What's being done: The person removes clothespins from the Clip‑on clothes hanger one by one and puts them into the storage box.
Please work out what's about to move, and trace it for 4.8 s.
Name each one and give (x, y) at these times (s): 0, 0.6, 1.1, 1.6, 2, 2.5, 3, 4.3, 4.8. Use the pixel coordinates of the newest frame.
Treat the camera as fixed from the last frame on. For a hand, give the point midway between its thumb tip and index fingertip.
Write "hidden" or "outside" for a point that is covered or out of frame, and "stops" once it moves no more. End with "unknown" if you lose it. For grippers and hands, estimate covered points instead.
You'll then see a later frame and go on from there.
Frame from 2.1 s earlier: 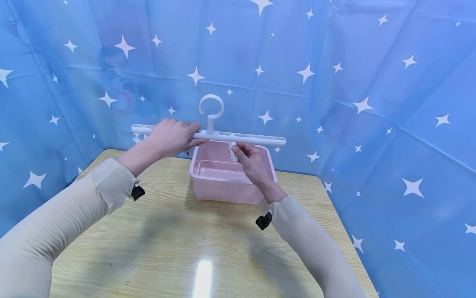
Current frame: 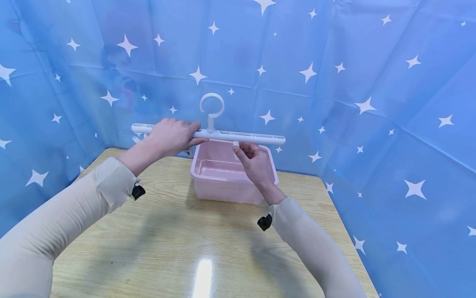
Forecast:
white clothespin: (236, 149) (237, 148) (236, 154) (236, 159) (236, 160) (236, 162) hidden hidden hidden
right hand: (240, 149) (241, 154) (240, 160) (240, 163) (239, 165) (240, 165) (242, 163) (233, 161) (232, 161)

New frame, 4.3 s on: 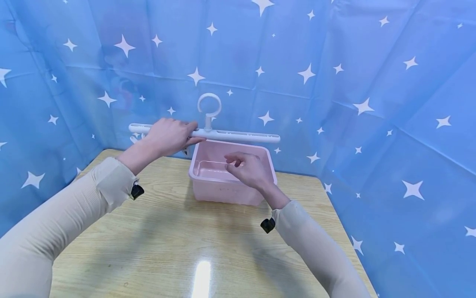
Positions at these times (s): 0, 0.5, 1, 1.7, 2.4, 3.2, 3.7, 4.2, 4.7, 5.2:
white clip-on clothes hanger: (207, 134) (207, 134) (207, 134) (206, 134) (207, 135) (208, 137) (210, 138) (212, 139) (213, 139) (217, 139)
right hand: (231, 163) (230, 162) (229, 162) (230, 155) (235, 144) (235, 139) (234, 140) (235, 141) (236, 141) (240, 140)

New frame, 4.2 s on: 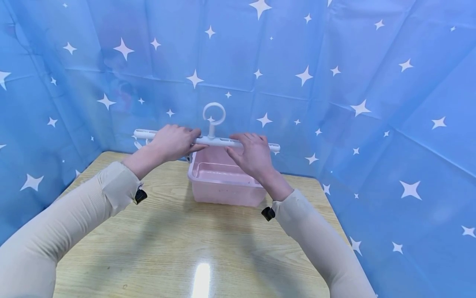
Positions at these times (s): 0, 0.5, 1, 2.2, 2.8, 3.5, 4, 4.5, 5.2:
white clip-on clothes hanger: (210, 141) (211, 141) (215, 140) (223, 138) stops
white clothespin: (140, 144) (141, 144) hidden hidden (165, 143) stops
left hand: (205, 144) (204, 144) (200, 140) (183, 127) (175, 131) (172, 134) (170, 133) (170, 137) (171, 136)
right hand: (233, 143) (234, 142) (238, 142) (246, 139) stops

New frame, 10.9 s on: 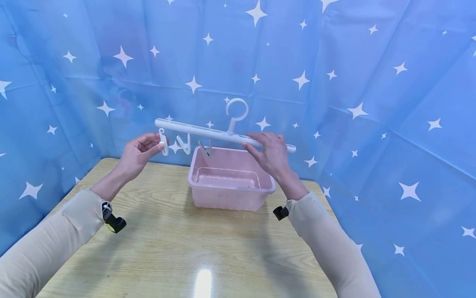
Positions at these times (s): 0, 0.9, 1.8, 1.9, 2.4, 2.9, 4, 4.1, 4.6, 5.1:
white clothespin: (164, 143) (189, 153) (204, 163) (204, 164) hidden hidden hidden hidden hidden hidden
left hand: (170, 142) (194, 155) (208, 163) (209, 164) (207, 163) (200, 163) (191, 148) (191, 148) stops

